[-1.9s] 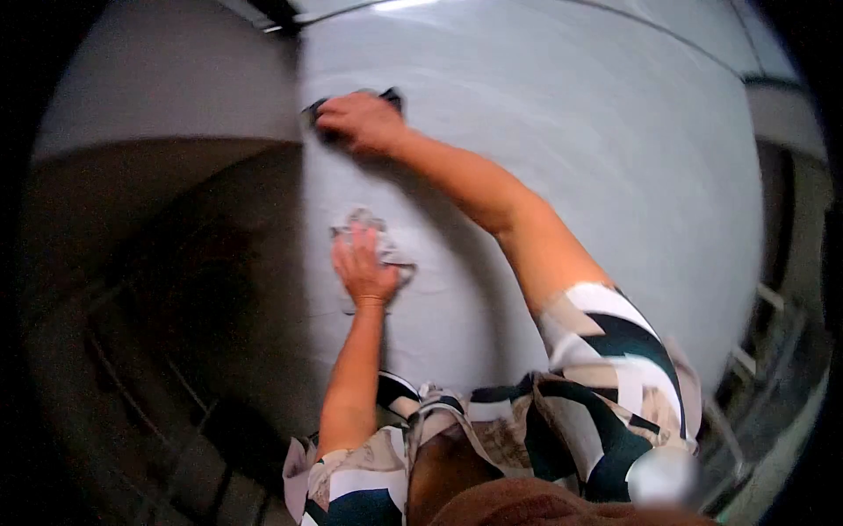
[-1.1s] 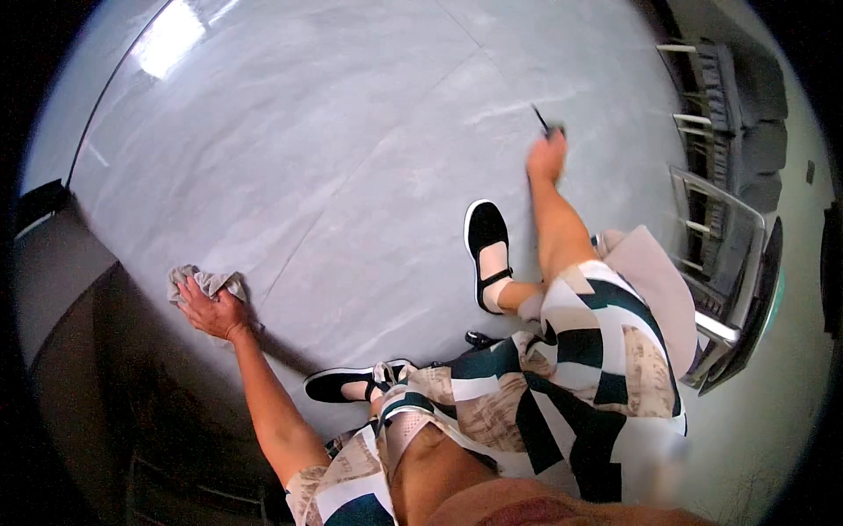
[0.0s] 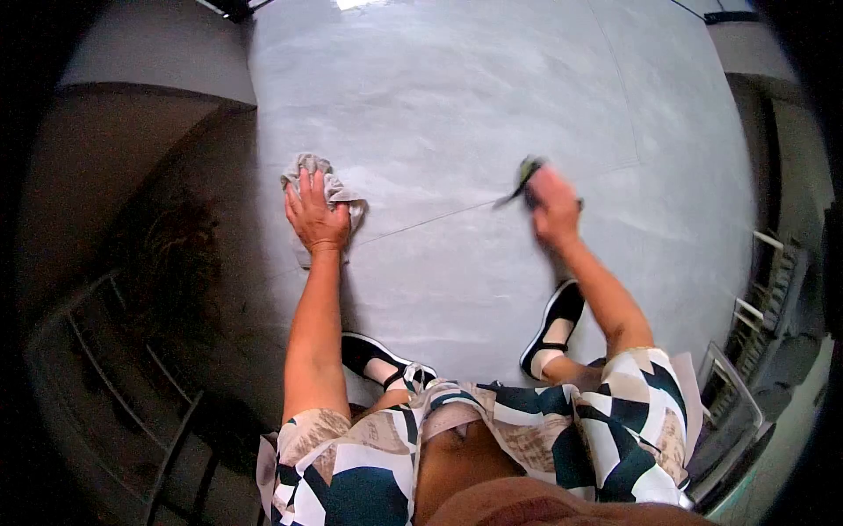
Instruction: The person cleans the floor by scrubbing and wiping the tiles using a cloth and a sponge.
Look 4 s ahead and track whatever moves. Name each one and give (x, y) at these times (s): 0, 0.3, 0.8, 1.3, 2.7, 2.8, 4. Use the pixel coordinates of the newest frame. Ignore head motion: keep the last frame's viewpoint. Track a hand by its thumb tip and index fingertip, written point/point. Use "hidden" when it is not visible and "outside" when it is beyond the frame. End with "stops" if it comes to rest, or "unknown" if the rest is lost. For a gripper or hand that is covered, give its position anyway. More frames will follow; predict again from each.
light gray cloth: (324, 195) (320, 197) (319, 195) (465, 108) (432, 102) (456, 121) (443, 217)
black and green scrubbing sponge: (540, 184) (509, 62) (557, 155) (542, 124) (548, 120) (550, 126) (469, 214)
left hand: (338, 201)/(318, 172) (338, 201)/(315, 172) (334, 201)/(315, 171) (495, 125)/(501, 85) (460, 91)/(458, 62) (482, 124)/(487, 92) (439, 213)/(440, 199)
right hand: (546, 204)/(535, 181) (499, 68)/(497, 44) (545, 168)/(555, 141) (527, 138)/(541, 106) (536, 130)/(546, 105) (538, 127)/(545, 104) (471, 208)/(474, 196)

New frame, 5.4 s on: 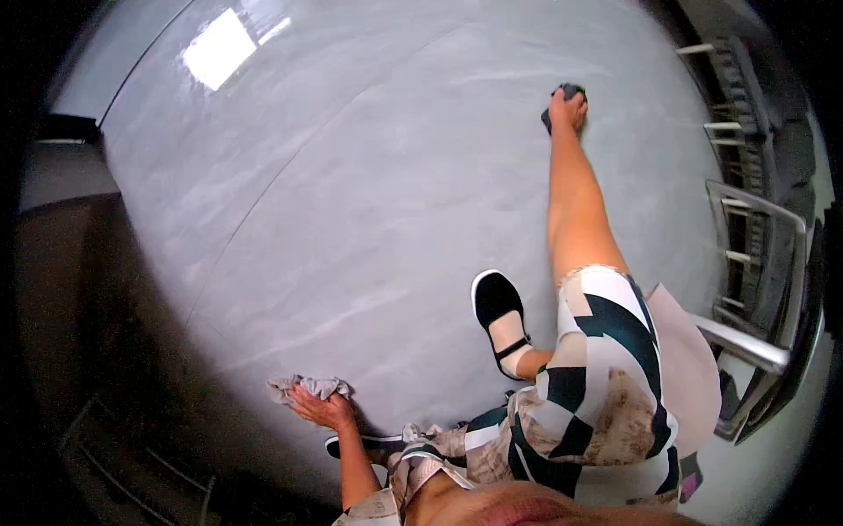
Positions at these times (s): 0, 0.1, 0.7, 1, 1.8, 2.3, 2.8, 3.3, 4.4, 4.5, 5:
light gray cloth: (311, 391) (318, 396) (195, 352) (202, 296) (163, 370) (277, 401) (235, 307) (326, 347) (205, 376) (214, 392) (241, 457)
black and green scrubbing sponge: (566, 104) (539, 68) (243, 259) (253, 265) (248, 270) (251, 264) (254, 256) (316, 312) (354, 83) (381, 71) (322, 16)
left hand: (324, 383)/(295, 382) (324, 391)/(298, 387) (212, 337)/(176, 324) (223, 281)/(189, 266) (162, 353)/(139, 347) (301, 395)/(266, 382) (258, 295)/(226, 277) (354, 348)/(328, 329) (193, 379)/(177, 377) (198, 388)/(180, 388) (245, 443)/(209, 441)
right hand: (560, 90)/(579, 95) (531, 57)/(546, 54) (274, 259)/(234, 248) (278, 272)/(240, 263) (274, 276)/(232, 267) (276, 268)/(234, 259) (273, 265)/(238, 253) (338, 324)/(309, 311) (348, 72)/(363, 55) (375, 60)/(394, 44) (296, 13)/outside

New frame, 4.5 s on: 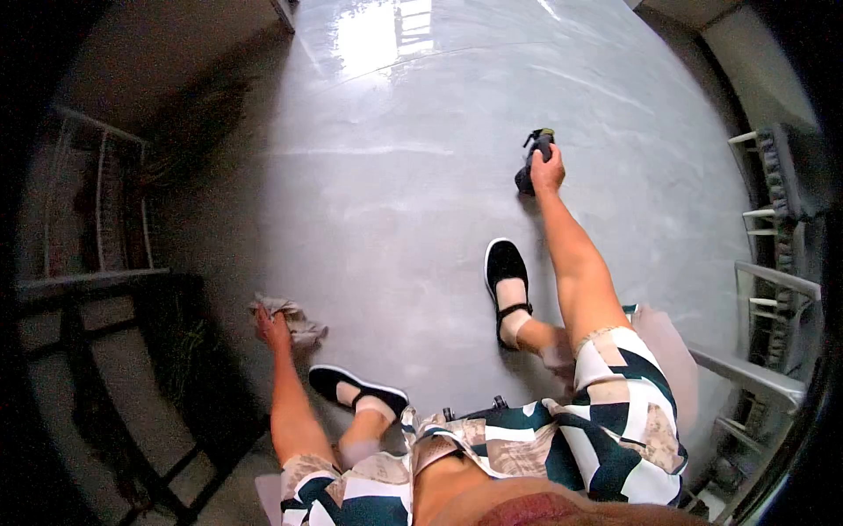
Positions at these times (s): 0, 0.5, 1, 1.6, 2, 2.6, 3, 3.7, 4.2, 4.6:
light gray cloth: (290, 322) (290, 373) (294, 376) (240, 309) (293, 328) (299, 331) (308, 256) (372, 277) (408, 273) (271, 358)
black and green scrubbing sponge: (537, 159) (512, 104) (324, 241) (454, 347) (457, 347) (443, 342) (452, 350) (458, 339) (439, 326) (434, 327)
left hand: (279, 311)/(262, 302) (301, 366)/(272, 345) (318, 362)/(281, 336) (246, 293)/(225, 288) (307, 312)/(282, 297) (313, 314)/(287, 295) (322, 237)/(298, 222) (388, 283)/(384, 256) (434, 281)/(430, 252) (278, 367)/(257, 369)
right hand: (536, 150)/(551, 144) (497, 93)/(518, 85) (344, 249)/(316, 230) (470, 361)/(452, 343) (472, 361)/(453, 343) (460, 355)/(440, 337) (470, 362)/(448, 346) (476, 352)/(454, 335) (454, 338)/(434, 319) (449, 338)/(431, 320)

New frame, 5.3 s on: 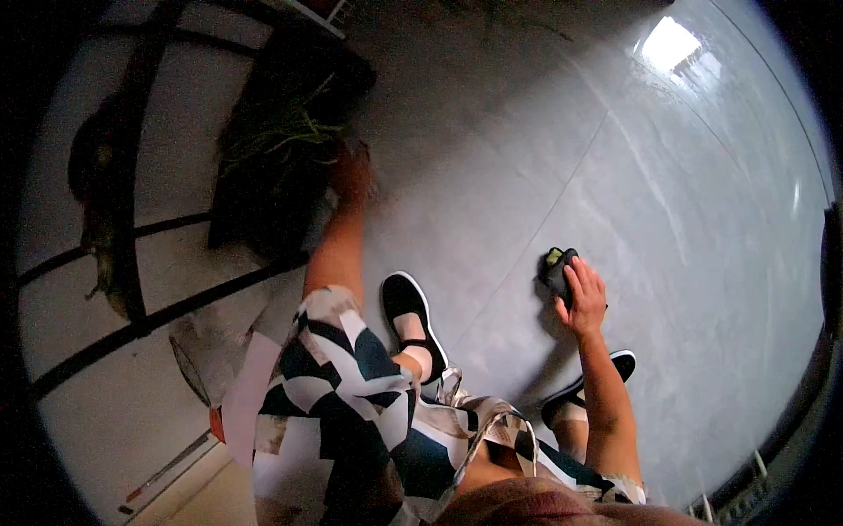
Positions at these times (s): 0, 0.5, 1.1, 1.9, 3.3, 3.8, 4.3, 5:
light gray cloth: (352, 174) (416, 77) (407, 51) hidden (539, 230) (530, 196) (515, 188) (490, 142)
black and green scrubbing sponge: (562, 274) (563, 273) (565, 274) (562, 275) (561, 214) (574, 182) (729, 198) (678, 363)
left hand: (365, 152)/(348, 141) (443, 68)/(431, 42) (500, 110)/(497, 79) unknown
right hand: (561, 297)/(570, 266) (562, 295)/(571, 265) (560, 294)/(570, 266) (564, 299)/(567, 268) (567, 207)/(570, 200) (587, 174)/(590, 160) (736, 170)/(733, 156) (678, 353)/(688, 366)

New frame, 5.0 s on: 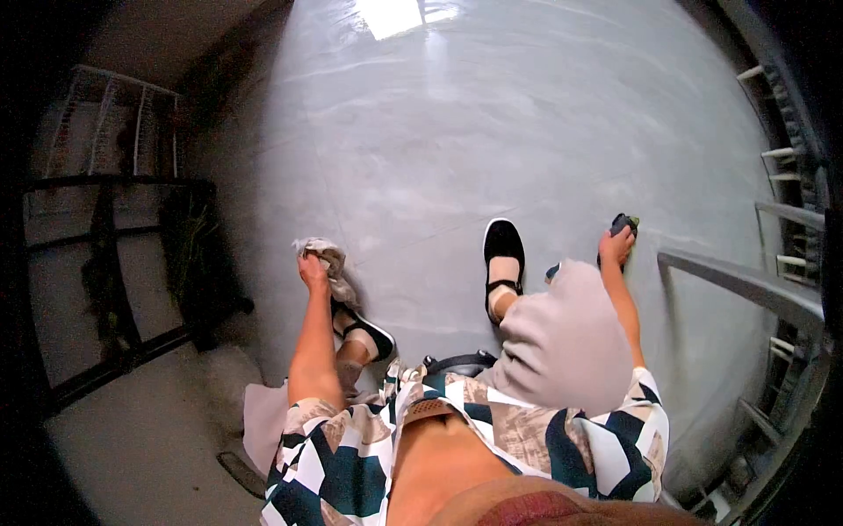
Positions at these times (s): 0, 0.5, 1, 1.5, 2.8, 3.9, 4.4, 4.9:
light gray cloth: (325, 264) (308, 263) (282, 316) (471, 287) (441, 319) (322, 298) (330, 202) (480, 305)
black and green scrubbing sponge: (620, 235) (621, 173) (662, 212) (535, 248) (655, 341) (663, 226) (518, 229) (516, 303)
left hand: (309, 252)/(304, 248) (308, 253)/(290, 243) (275, 301)/(254, 295) (489, 297)/(488, 258) (438, 331)/(448, 306) (313, 291)/(296, 277) (339, 187)/(318, 174) (490, 318)/(495, 285)
right hand: (611, 231)/(629, 227) (623, 176)/(625, 157) (643, 195)/(659, 185) (515, 274)/(507, 247) (659, 339)/(666, 345) (650, 224)/(666, 216) (519, 259)/(515, 228) (510, 330)/(511, 306)

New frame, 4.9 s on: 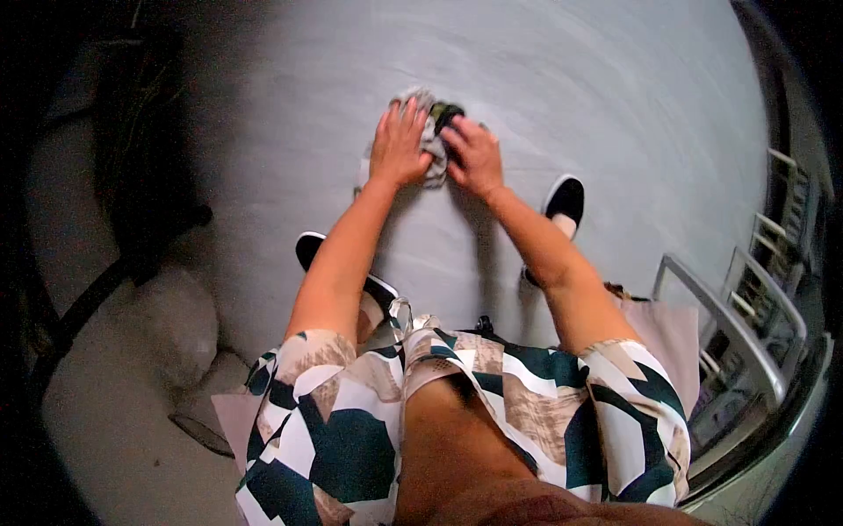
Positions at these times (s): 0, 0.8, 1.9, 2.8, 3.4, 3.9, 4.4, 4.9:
light gray cloth: (408, 138) (386, 156) (240, 137) (291, 65) (308, 79) (325, 91) (277, 39) outside
black and green scrubbing sponge: (453, 128) (428, 129) (647, 140) (418, 155) outside (385, 181) (506, 46) (503, 151)
left hand: (424, 151)/(422, 111) (380, 158)/(384, 140) (244, 122)/(216, 122) (301, 76)/(298, 39) (339, 90)/(330, 49) (342, 100)/(349, 66) (292, 35)/(285, 9) outside
right hand: (452, 161)/(447, 132) (426, 130)/(427, 113) (639, 128)/(657, 141) (434, 143)/(415, 119) (538, 12)/outside (409, 181)/(390, 161) (496, 52)/(514, 23) (490, 168)/(510, 133)

